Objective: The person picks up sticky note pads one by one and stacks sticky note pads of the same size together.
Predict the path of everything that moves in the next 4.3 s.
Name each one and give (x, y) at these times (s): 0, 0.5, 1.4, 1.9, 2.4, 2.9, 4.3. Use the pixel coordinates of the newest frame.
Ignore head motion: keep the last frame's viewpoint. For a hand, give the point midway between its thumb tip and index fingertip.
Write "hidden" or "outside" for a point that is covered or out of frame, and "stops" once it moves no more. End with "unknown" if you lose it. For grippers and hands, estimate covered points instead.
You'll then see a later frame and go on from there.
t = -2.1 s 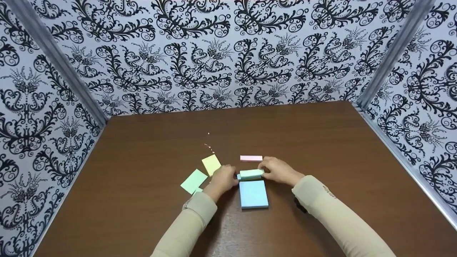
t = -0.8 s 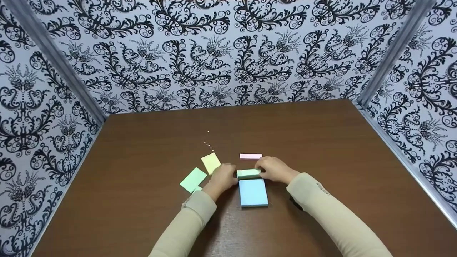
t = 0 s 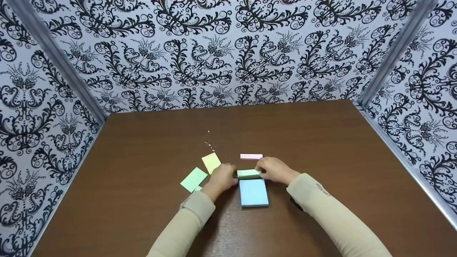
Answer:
right hand: (260, 175) (259, 175) (261, 173) (259, 173) (266, 161) (263, 160) (260, 161)

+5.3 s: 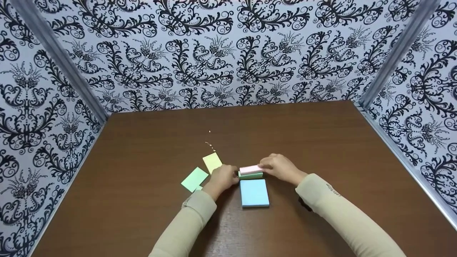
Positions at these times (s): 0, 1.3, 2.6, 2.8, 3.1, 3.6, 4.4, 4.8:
green rectangular sticky note pad: (199, 188) (199, 188) (199, 188) (199, 188) (199, 188) (199, 188) (202, 202) (207, 202)
left hand: (238, 179) (239, 179) (239, 177) (238, 176) (224, 176) (203, 189) (201, 207) (205, 208)
right hand: (261, 170) (260, 172) (267, 171) (268, 170) (273, 167) (275, 175) (270, 187) (255, 187)

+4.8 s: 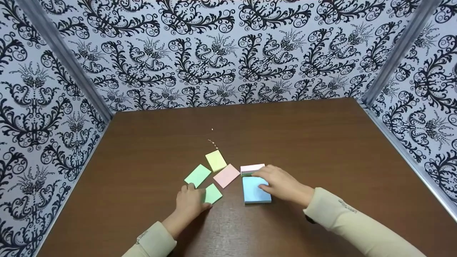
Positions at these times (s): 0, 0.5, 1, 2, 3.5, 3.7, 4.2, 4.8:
green rectangular sticky note pad: (209, 196) (216, 199) (222, 201) stops
pink rectangular sticky note pad: (226, 176) (226, 176) (226, 176) (226, 176) (215, 178) stops
left hand: (208, 204) (217, 202) (223, 204) (222, 191) (219, 188) (217, 186) stops
right hand: (257, 183) (236, 194) (232, 203) (236, 207) stops

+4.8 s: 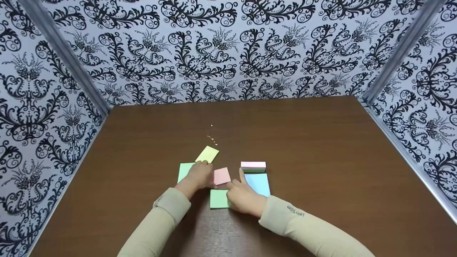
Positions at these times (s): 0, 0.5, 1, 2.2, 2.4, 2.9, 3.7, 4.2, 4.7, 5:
pink rectangular sticky note pad: (218, 176) (219, 177) (220, 176) (225, 198) stops
left hand: (215, 182) (214, 182) (215, 182) (220, 202) (221, 202) (221, 202) (216, 202) stops
right hand: (235, 203) (235, 204) (236, 193) (235, 191) (235, 197) (235, 201) stops

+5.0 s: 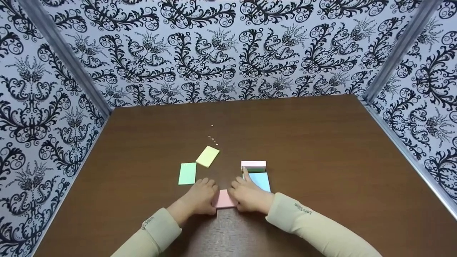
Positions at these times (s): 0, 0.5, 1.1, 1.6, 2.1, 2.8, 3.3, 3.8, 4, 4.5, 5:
green rectangular sticky note pad: (187, 173) (187, 173) (187, 173) (188, 173) (195, 175) (213, 177) (222, 177) stops
left hand: (216, 203) (217, 201) (189, 174) (189, 178) (194, 183) (210, 181) (220, 180) (218, 180) (219, 180) (218, 182) (222, 179)
right hand: (237, 201) (240, 184) (245, 177) (246, 178) (244, 180) (239, 182) (234, 180) (234, 183) (234, 185) (237, 187) (237, 190)

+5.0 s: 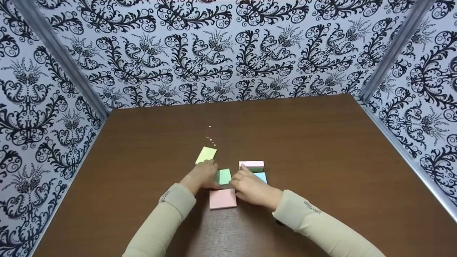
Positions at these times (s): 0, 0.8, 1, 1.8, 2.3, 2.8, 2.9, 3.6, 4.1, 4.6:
green rectangular sticky note pad: (221, 177) (220, 178) (221, 177) (220, 185) (223, 194) (224, 197) stops
left hand: (220, 179) (219, 180) (219, 180) (217, 188) (222, 196) (222, 199) (223, 199) (223, 200) (224, 197) (226, 196)
right hand: (235, 190) (235, 192) (235, 193) (237, 198) (238, 202) (234, 200) (234, 199) (232, 199) (230, 194) (230, 194)

